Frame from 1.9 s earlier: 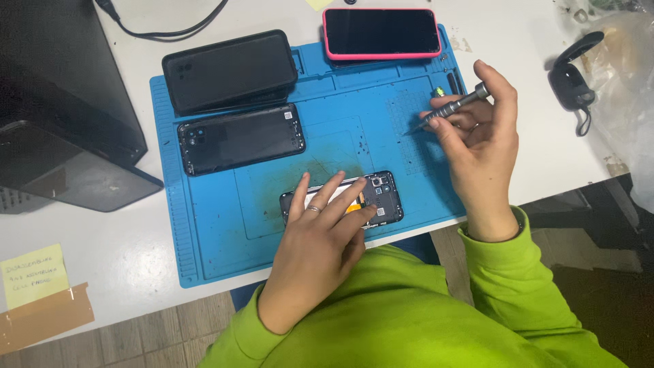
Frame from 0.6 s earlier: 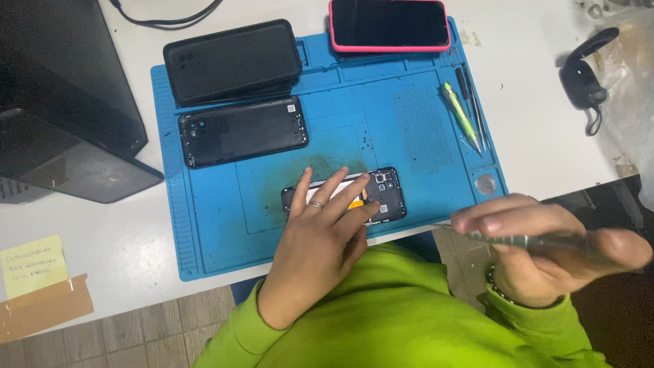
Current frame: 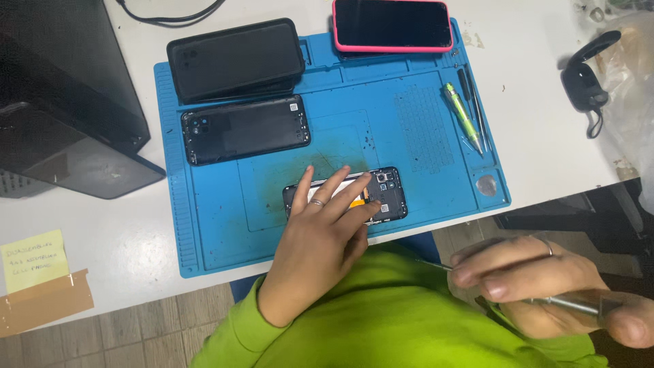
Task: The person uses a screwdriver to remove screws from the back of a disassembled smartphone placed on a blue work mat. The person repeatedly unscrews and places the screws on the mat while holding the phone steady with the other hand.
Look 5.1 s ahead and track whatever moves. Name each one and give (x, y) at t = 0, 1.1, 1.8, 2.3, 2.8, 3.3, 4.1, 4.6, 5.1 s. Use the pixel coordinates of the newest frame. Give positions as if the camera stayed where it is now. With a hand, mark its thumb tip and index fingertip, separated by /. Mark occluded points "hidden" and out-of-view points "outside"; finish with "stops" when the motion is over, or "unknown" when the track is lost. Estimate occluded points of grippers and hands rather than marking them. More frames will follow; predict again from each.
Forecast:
silver precision screwdriver: (531, 296) (422, 226) (416, 223) (421, 219) (418, 215) (425, 212) (431, 201) (426, 204) (419, 201)
left hand: (364, 227)/(378, 207) (365, 224)/(376, 205) (365, 228)/(377, 205) (365, 228)/(378, 205) (363, 232)/(370, 215) (366, 236)/(373, 223) (368, 234)/(375, 223) (363, 227)/(375, 207) (370, 242)/(373, 209)
right hand: (631, 330)/(516, 301) (426, 235)/(450, 217) (418, 231)/(440, 206) (419, 232)/(446, 202) (418, 227)/(447, 193) (421, 225)/(453, 189) (429, 214)/(463, 173) (424, 216)/(464, 172) (410, 214)/(443, 171)

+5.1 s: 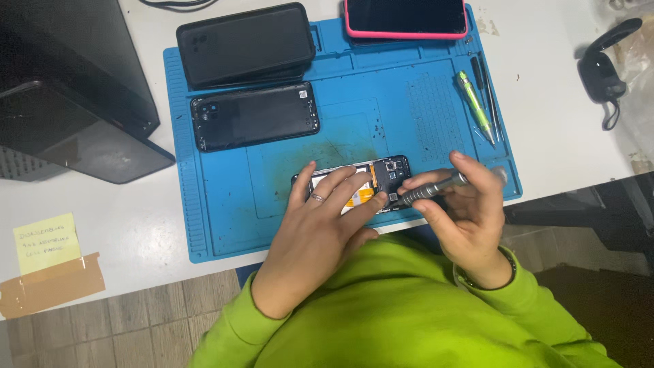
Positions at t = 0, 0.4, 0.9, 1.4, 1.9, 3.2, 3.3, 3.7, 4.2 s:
silver precision screwdriver: (429, 190) (425, 191) (412, 197) (412, 195) (410, 200) (491, 151) (492, 150) (488, 131) (488, 58)
left hand: (378, 231)/(382, 198) (376, 230)/(382, 199) (376, 231)/(381, 201) (377, 232)/(382, 200) (376, 232)/(384, 198) (376, 224)/(371, 175) (375, 223)/(371, 171) (371, 217)/(374, 172) (369, 213)/(370, 173)
right hand: (419, 204)/(455, 160) (417, 206)/(449, 161) (409, 210)/(423, 171) (398, 212)/(419, 172) (405, 215)/(420, 175) (496, 155)/(529, 103) (499, 155)/(529, 103) (483, 138)/(539, 78) (464, 76)/(518, 1)

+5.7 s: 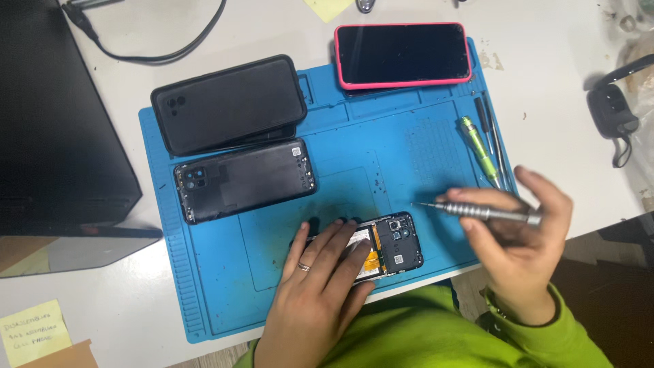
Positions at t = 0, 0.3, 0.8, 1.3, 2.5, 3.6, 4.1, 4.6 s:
silver precision screwdriver: (478, 211) (467, 229) (465, 229) (465, 230) (467, 231) (463, 231) (440, 228) (439, 214)
right hand: (467, 217)/(519, 174) (451, 235)/(488, 200) (451, 237)/(476, 209) (450, 238)/(472, 209) (452, 237)/(478, 211) (450, 238)/(475, 203) (423, 240)/(440, 200) (434, 227)/(457, 173)

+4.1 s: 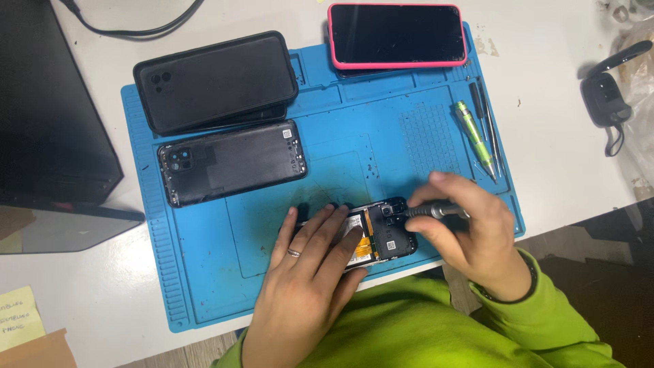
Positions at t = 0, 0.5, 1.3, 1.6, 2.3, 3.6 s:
silver precision screwdriver: (433, 211) (433, 196) (427, 192) (429, 203) (542, 185) (486, 184)
opened smartphone with exposed battery: (353, 234) (353, 234) (353, 234) (353, 234) (353, 234) (396, 175)
left hand: (366, 268)/(358, 231) (367, 269)/(358, 236) (364, 272)/(357, 238) (365, 273)/(358, 239) (366, 280)/(370, 229) (379, 263)/(351, 189)
right hand: (416, 225)/(434, 181) (427, 210)/(451, 152) (411, 213)/(438, 163) (423, 215)/(443, 172) (517, 191)/(625, 151) (398, 271)/(429, 162)

